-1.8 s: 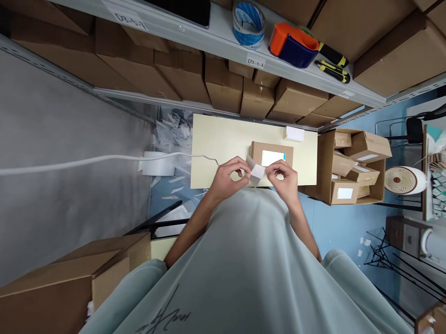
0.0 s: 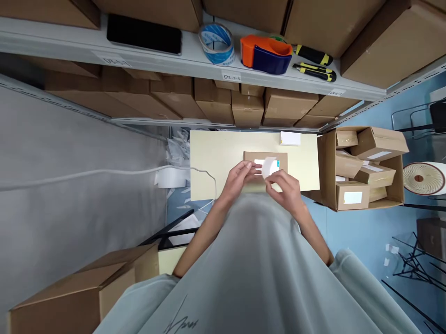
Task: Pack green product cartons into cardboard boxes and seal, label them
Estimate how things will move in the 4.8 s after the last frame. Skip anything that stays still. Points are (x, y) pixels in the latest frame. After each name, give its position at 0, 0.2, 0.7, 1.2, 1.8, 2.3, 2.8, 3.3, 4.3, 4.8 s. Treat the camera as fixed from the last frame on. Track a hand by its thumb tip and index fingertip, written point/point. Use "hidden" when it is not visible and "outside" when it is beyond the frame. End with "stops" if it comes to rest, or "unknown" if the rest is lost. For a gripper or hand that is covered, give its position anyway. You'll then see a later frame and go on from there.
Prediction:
white shipping label: (270, 168) (270, 168) (274, 170) (275, 171) (272, 175) (278, 159) (274, 163) (274, 166) (277, 155) (276, 148)
left hand: (252, 162)/(255, 167) (254, 159)/(256, 165) (269, 168)/(263, 171) (278, 173)/(274, 174) (258, 162)/(256, 163) (261, 164)/(256, 162) (264, 163)/(261, 166) (269, 168)/(263, 170) (263, 169)/(256, 174) (260, 175)/(255, 181)
right hand: (266, 181)/(265, 184) (267, 187)/(265, 192) (281, 177)/(276, 180) (281, 169)/(275, 173) (284, 170)/(281, 173) (287, 162)/(286, 165) (283, 164)/(283, 169) (282, 167)/(282, 170) (285, 155)/(285, 157) (280, 146)/(282, 146)

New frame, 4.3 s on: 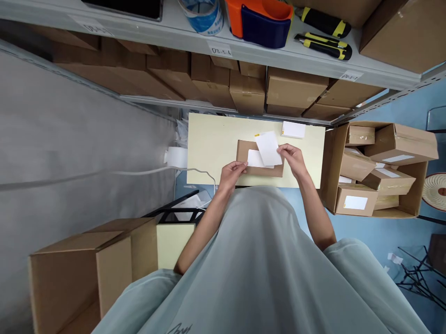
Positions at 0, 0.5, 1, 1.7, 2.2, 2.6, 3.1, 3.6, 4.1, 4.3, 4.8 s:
small brown cardboard box: (260, 159) (259, 158) (255, 150) stops
white shipping label: (268, 148) (272, 140) (265, 165) (258, 157) (255, 156) (256, 153) stops
left hand: (251, 163)/(246, 167) (251, 169)/(246, 173) (245, 149)/(243, 148) (250, 157)/(250, 161) (248, 157)/(247, 159) (248, 154)/(248, 157) (248, 153)/(249, 156) (248, 153)/(249, 155) (249, 152)/(248, 155) (250, 160)/(246, 155) (249, 161)/(245, 157)
right hand: (277, 150)/(278, 152) (277, 139)/(280, 139) (272, 164)/(273, 167) (265, 159)/(267, 162) (262, 156)/(263, 159) (263, 152)/(264, 156) (264, 152)/(262, 155) (263, 152)/(262, 155) (263, 153)/(264, 155) (262, 162)/(264, 158) (262, 154)/(265, 152)

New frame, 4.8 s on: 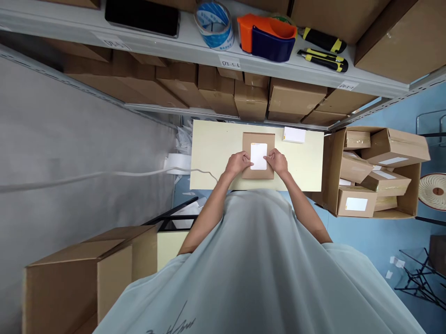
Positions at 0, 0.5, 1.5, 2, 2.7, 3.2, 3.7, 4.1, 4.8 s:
small brown cardboard box: (259, 155) (259, 155) (259, 155) (257, 156) (243, 155) (244, 154) (235, 151) stops
white shipping label: (259, 156) (259, 156) (259, 156) (257, 156) (243, 156) (243, 154) (237, 151) stops
orange and blue tape dispenser: (267, 38) (267, 38) (267, 38) (267, 38) (267, 38) (267, 38) (267, 38) (265, 42) (268, 125)
left hand: (252, 165)/(248, 162) (258, 164)/(258, 151) (257, 153)/(255, 140) (253, 180)/(253, 169) (245, 171)/(243, 161) (228, 162)/(221, 150) (237, 115)/(229, 96) (258, 79)/(254, 53) (239, 129)/(234, 114)
right hand: (265, 158)/(268, 156) (265, 160)/(265, 150) (264, 157)/(263, 145) (268, 170)/(264, 163) (250, 155)/(254, 140) (256, 165)/(264, 153) (260, 111)/(269, 93) (257, 52)/(274, 37) (261, 132)/(269, 131)

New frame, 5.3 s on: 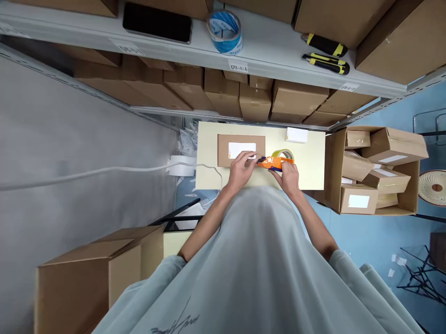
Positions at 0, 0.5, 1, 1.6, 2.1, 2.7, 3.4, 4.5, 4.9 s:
orange and blue tape dispenser: (275, 161) (276, 164) (287, 170) (295, 165) (291, 160) (292, 159) (290, 157) (295, 163) (285, 152)
left hand: (255, 159)/(257, 153) (257, 161)/(258, 163) (242, 169)/(241, 170) (248, 176)/(247, 176) (247, 171)/(246, 170) (254, 172)/(252, 170) (259, 164)/(255, 160) (265, 173)/(266, 158) (263, 180)/(268, 167)
right hand: (269, 170)/(276, 169) (268, 172)/(275, 171) (281, 179)/(288, 177) (290, 172)/(296, 170) (285, 166)/(290, 163) (287, 165)/(291, 160) (285, 162)/(289, 158) (293, 169)/(294, 164) (281, 159)/(284, 154)

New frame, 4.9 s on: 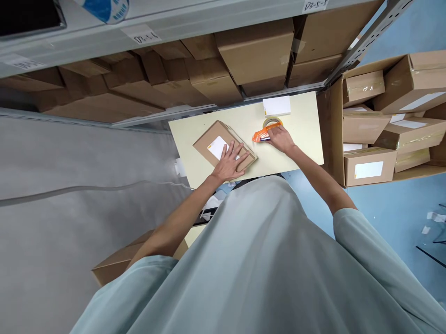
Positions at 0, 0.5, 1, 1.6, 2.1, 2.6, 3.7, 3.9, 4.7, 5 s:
small brown cardboard box: (224, 149) (218, 151) (224, 143) (227, 145) (224, 151) (222, 150) (219, 152) (220, 154) (222, 157) (223, 159)
white shipping label: (220, 148) (218, 151) (224, 140) (229, 143) (226, 150) (215, 151) (215, 147) (218, 149) (219, 155) (220, 156)
orange and blue tape dispenser: (268, 131) (255, 142) (253, 153) (263, 157) (277, 135) (266, 148) (271, 161) (294, 140) (261, 137) (264, 115)
left hand: (246, 170)/(249, 153) (218, 138)/(191, 143) (245, 150)/(221, 119) (243, 159)/(228, 125) (240, 169)/(235, 133) (248, 152)/(239, 132) (235, 146)/(214, 139) (238, 153)/(219, 142) (241, 161)/(223, 143) (242, 162)/(225, 145)
right hand: (264, 140)/(268, 132) (252, 151)/(256, 144) (251, 163)/(253, 155) (264, 164)/(265, 157) (272, 144)/(277, 134) (262, 156)/(268, 149) (270, 167)/(274, 160) (286, 148)/(293, 142) (256, 138)/(264, 137) (256, 122)/(268, 118)

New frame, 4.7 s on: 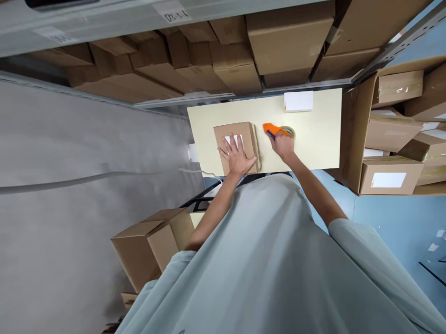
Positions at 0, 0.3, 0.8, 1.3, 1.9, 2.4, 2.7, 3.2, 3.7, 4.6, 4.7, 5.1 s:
orange and blue tape dispenser: (278, 133) (286, 110) (274, 22) outside outside hidden hidden hidden hidden hidden hidden hidden
left hand: (256, 155)/(240, 135) (257, 156)/(241, 137) (245, 60)/outside outside (228, 120)/(205, 97) (257, 158)/(230, 143) (258, 158)/(229, 143) (256, 160)/(231, 143) (256, 160)/(231, 143) (257, 160)/(242, 141) (261, 159)/(255, 141) (271, 150)/(261, 133)
right hand: (273, 134)/(282, 133) (276, 116)/(289, 113) (257, 52)/(282, 31) outside (238, 59)/(249, 37) (273, 149)/(269, 144) (270, 147)/(266, 147) (273, 144)/(269, 145) (277, 151)/(275, 153) (272, 149)/(272, 146) (276, 145)/(273, 146) (276, 140)/(276, 140)

